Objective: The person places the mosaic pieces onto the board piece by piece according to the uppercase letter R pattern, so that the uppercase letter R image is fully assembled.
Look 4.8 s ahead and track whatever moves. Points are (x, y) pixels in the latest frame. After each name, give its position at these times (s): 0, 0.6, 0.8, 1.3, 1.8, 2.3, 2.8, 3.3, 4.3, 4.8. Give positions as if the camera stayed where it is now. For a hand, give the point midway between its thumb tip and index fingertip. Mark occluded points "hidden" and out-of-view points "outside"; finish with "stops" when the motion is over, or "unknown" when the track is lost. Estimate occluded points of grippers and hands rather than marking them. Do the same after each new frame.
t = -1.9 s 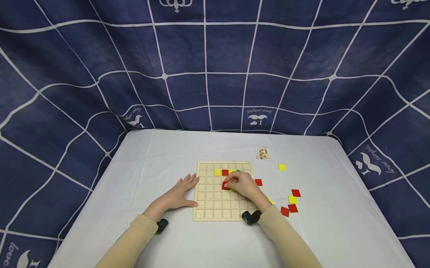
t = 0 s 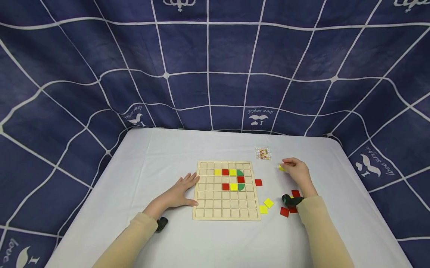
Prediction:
yellow square tile: (282, 167) (283, 167) (283, 169) (273, 167) (242, 171) (221, 182) (218, 185) stops
right hand: (282, 164) (281, 170) (282, 172) (271, 171) (241, 172) (220, 182) (215, 187) (214, 188) (255, 180) (257, 185)

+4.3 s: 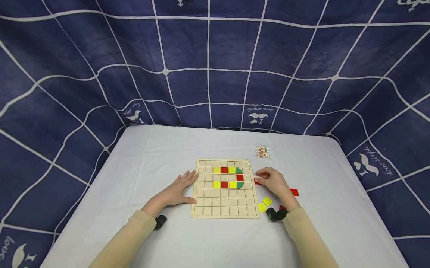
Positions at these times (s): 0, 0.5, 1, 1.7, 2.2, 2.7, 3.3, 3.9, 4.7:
red square tile: (257, 182) (258, 181) (258, 180) (229, 171) (217, 175) stops
right hand: (254, 178) (256, 184) (257, 184) (225, 174) (215, 177) (214, 178) (224, 176) (269, 188) (293, 194)

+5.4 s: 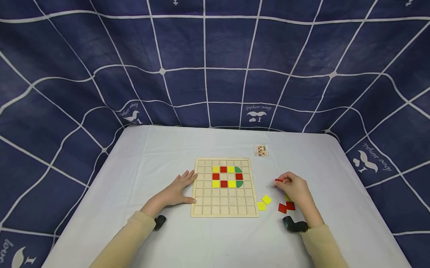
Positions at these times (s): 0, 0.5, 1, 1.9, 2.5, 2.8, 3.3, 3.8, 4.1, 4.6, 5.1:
red square tile: (279, 180) (239, 181) (217, 189) (215, 192) stops
yellow square tile: (267, 199) (267, 199) (267, 199) (267, 199) (267, 199) (267, 199) (266, 198) (267, 195) (246, 192) (218, 196) (215, 200)
right hand: (277, 185) (237, 185) (216, 191) (213, 194) (235, 189) (259, 191) (265, 202) (264, 200) (243, 196) (214, 200) (212, 202)

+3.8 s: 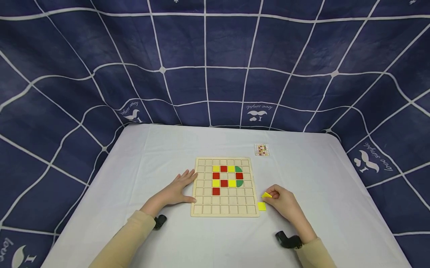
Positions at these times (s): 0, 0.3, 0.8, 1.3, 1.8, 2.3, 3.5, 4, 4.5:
yellow square tile: (267, 195) (247, 192) (218, 195) (216, 199) stops
red square tile: (291, 205) (291, 205) (291, 205) (291, 205) (291, 205) (291, 205) (291, 204) (293, 206) (280, 199)
right hand: (264, 200) (243, 196) (214, 200) (212, 202) (212, 202) (213, 202) (290, 208) (291, 211) (277, 203)

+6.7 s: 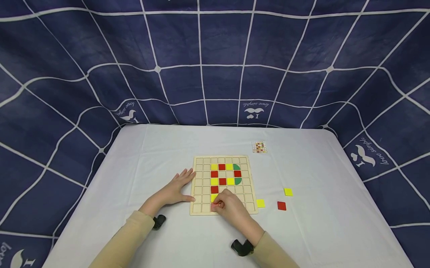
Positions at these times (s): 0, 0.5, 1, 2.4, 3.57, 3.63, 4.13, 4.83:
yellow square tile: (261, 203) (261, 203) (261, 203) (260, 198) (222, 190) stops
right hand: (210, 211) (210, 211) (225, 203) (257, 202) (220, 190) (220, 190) (221, 190) (228, 188)

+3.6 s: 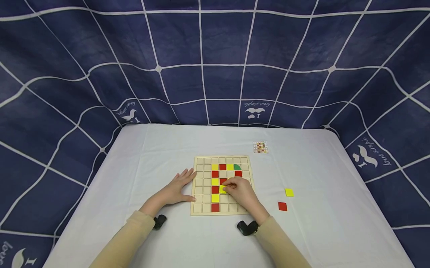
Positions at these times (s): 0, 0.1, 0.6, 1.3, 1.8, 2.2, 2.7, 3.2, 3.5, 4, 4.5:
red square tile: (283, 206) (283, 206) (283, 206) (283, 206) (283, 206) (282, 204) (276, 202) (250, 191) (237, 189) (231, 193) (232, 198)
right hand: (221, 190) (221, 190) (222, 190) (229, 188) (273, 197) (280, 208) (276, 207) (249, 193) (236, 190) (231, 194) (232, 199)

